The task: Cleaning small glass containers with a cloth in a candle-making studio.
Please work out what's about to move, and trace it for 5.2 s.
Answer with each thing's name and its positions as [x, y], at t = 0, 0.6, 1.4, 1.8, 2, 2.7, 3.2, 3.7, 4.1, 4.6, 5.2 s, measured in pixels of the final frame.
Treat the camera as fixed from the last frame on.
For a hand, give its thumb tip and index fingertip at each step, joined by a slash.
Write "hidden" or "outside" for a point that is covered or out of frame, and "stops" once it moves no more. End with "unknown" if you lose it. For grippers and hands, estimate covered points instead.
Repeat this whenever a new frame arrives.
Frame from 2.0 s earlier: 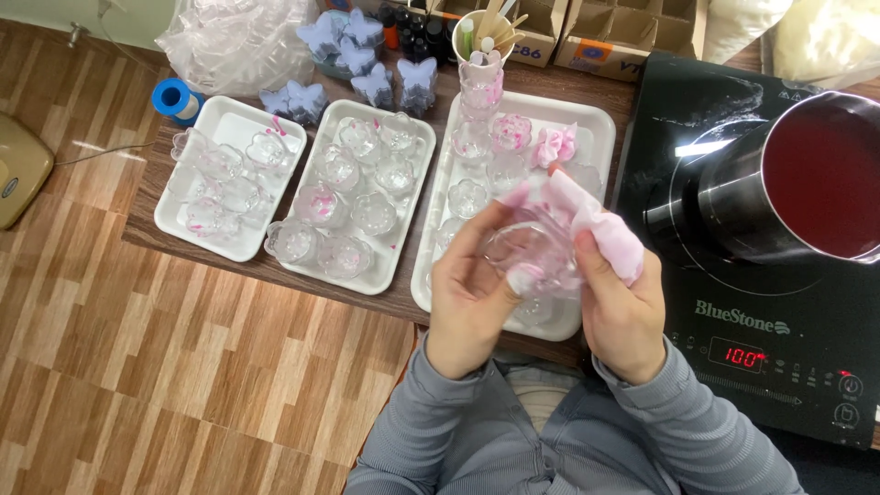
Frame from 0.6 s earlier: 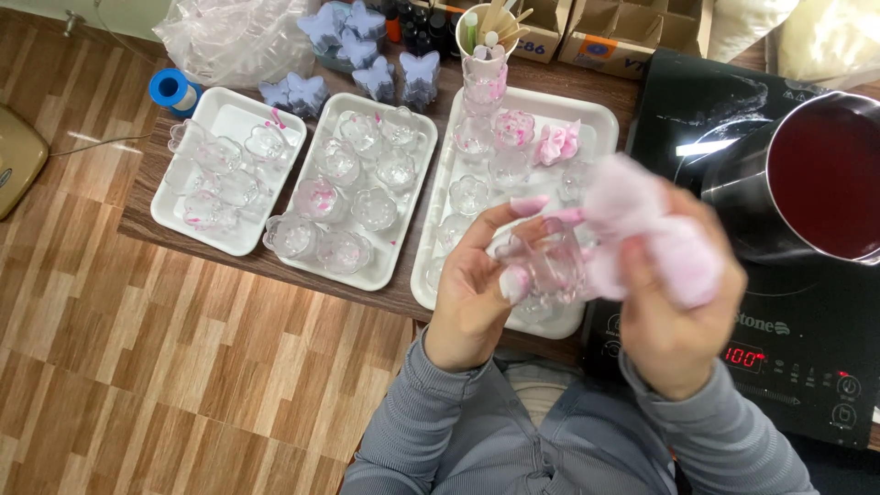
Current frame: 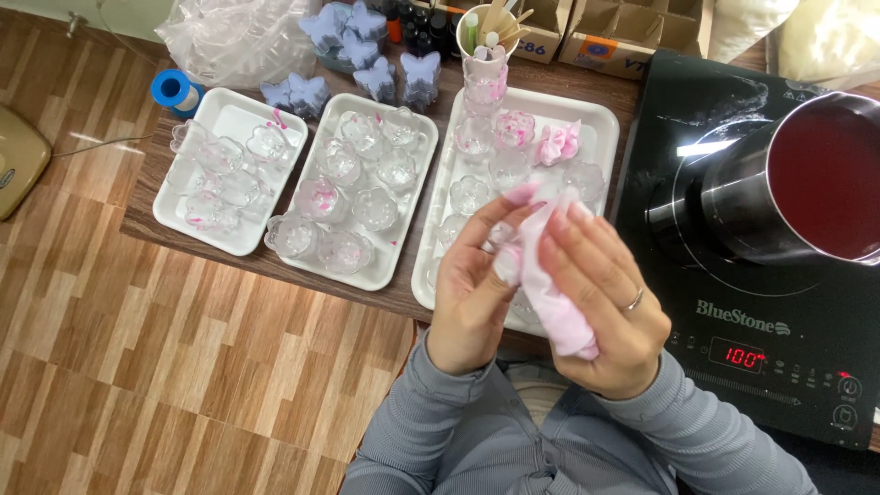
pink-stained wiping cloth: [554, 292] [617, 213] [602, 233] [614, 247] [636, 248] [617, 275] [584, 270] [622, 280] [644, 230] [590, 254] [549, 179]
clear scalloped glass cup: [520, 245] [523, 237] [538, 233] [516, 233] [532, 244] [568, 267] [548, 257] [562, 259] [564, 254] [539, 257] [525, 197]
left hand: [514, 257]/[522, 189] [538, 271]/[499, 178] [534, 268]/[506, 199] [527, 273]/[489, 197] [511, 256]/[513, 196] [568, 281]/[576, 233] [549, 256]/[547, 201] [539, 256]/[554, 203] [551, 270]/[550, 206] [533, 274]/[533, 225] [487, 236]/[455, 183]
right hand: [560, 294]/[555, 231] [661, 204]/[619, 155] [574, 243]/[563, 222] [616, 232]/[588, 215] [653, 232]/[633, 207] [553, 278]/[581, 232] [565, 277]/[590, 245] [622, 260]/[641, 240] [620, 204]/[651, 218] [563, 252]/[554, 227] [538, 184]/[539, 167]

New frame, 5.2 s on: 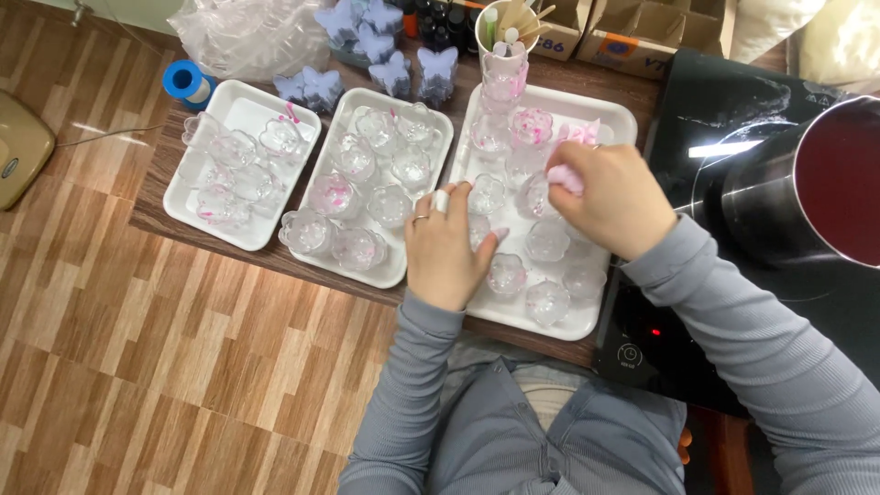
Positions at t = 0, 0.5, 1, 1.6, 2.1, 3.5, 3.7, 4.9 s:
pink-stained wiping cloth: [564, 179] [567, 217] [570, 223] [566, 180] hidden [599, 216] [631, 183] [595, 235]
clear scalloped glass cup: [538, 197] [550, 238] [551, 244] [554, 245] [554, 245] hidden hidden hidden
cloudy scalloped glass cup: [527, 164] [527, 164] [527, 164] [527, 164] [524, 167] [551, 224] [558, 227] [560, 237]
clear flower-shaped glass cup: [487, 194] [487, 194] [487, 194] [513, 204] [526, 216] hidden hidden hidden
left hand: [497, 236]/[467, 181] [490, 246]/[456, 181] [507, 223]/[459, 171] [517, 225]/[493, 192] [516, 210]/[497, 212] [554, 251]/[545, 178] [551, 250]/[544, 179] [552, 247]/[551, 188]
right hand: [553, 184]/[554, 167] [563, 223]/[562, 210] [568, 231]/[566, 219] [562, 185]/[541, 158] [534, 186]/[536, 180] [568, 229]/[580, 188] [596, 194]/[608, 162] [554, 224]/[591, 194]

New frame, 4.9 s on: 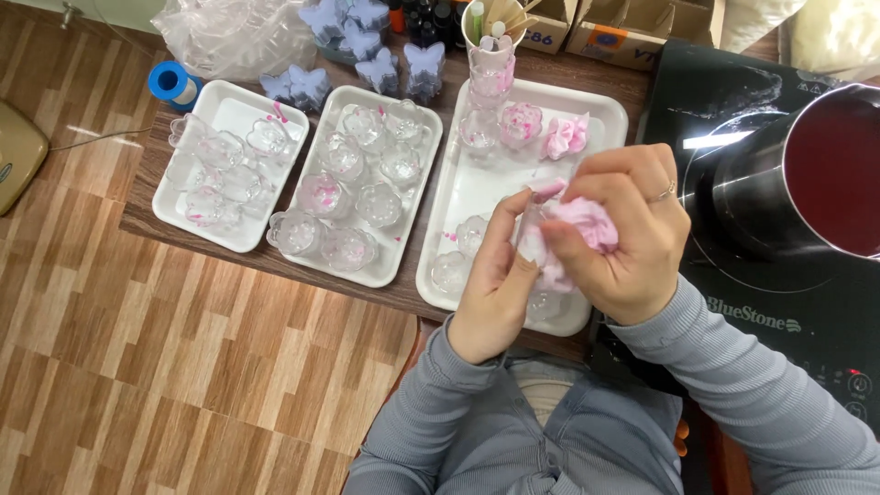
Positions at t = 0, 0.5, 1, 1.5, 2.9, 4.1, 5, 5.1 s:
pink-stained wiping cloth: [580, 231] [636, 193] [588, 234] [604, 246] [599, 224] [606, 221] [584, 212] [595, 208]
cloudy scalloped glass cup: [545, 234] [531, 223] [558, 220] [570, 229] [536, 225] [565, 285] [536, 229] [537, 219]
left hand: [540, 244]/[538, 185] [497, 230]/[523, 183] [545, 244]/[526, 190] [547, 253]/[542, 186] [510, 236]/[531, 175] [525, 238]/[583, 249] [512, 222]/[506, 201] [512, 222]/[505, 198]
right hand: [540, 221]/[576, 190] [662, 124]/[632, 153] [622, 171]/[587, 164] [622, 165]/[596, 204] [571, 233]/[580, 193] [574, 219]/[580, 214] [574, 193]/[558, 196] [573, 203]/[568, 188]

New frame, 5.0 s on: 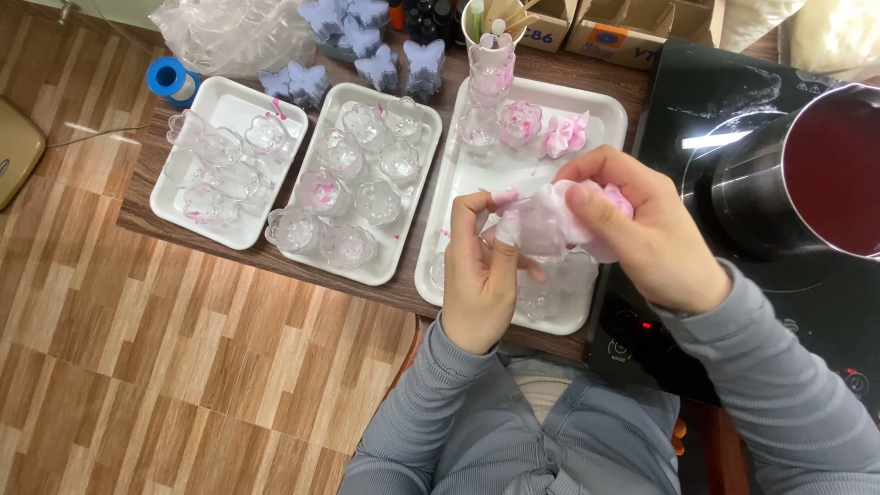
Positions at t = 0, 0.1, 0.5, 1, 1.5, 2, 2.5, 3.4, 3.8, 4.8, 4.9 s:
pink-stained wiping cloth: [584, 210] [596, 206] [578, 244] [570, 249] [569, 247] [555, 208] [491, 247] [494, 199] [515, 166] [554, 143] [569, 169]
cloudy scalloped glass cup: [536, 227] [537, 217] [544, 201] [538, 215] [535, 214] [503, 182] [475, 227] [475, 187] [477, 186] hidden hidden
glass cup with pink wax residue: [520, 121] [520, 121] [520, 121] [520, 121] [520, 121] [520, 121] [520, 121] [520, 121] [520, 121] [507, 159] [516, 190]
left hand: [513, 220]/[507, 199] [513, 220]/[505, 196] [525, 228]/[491, 151] [501, 217]/[527, 174] [507, 231]/[511, 176] [514, 217]/[482, 153] [481, 254]/[465, 199] [478, 206]/[466, 155] [483, 212]/[464, 164] [490, 173]/[477, 128] [486, 189]/[509, 161]
right hand: [575, 191]/[559, 194] [574, 201]/[569, 185] [540, 243]/[559, 216] [528, 239]/[546, 221] [527, 252]/[556, 205] [520, 205]/[531, 185] [490, 254]/[490, 240] [484, 209]/[487, 193] [504, 181]/[494, 173] [528, 163]/[533, 123] [543, 202]/[519, 147]

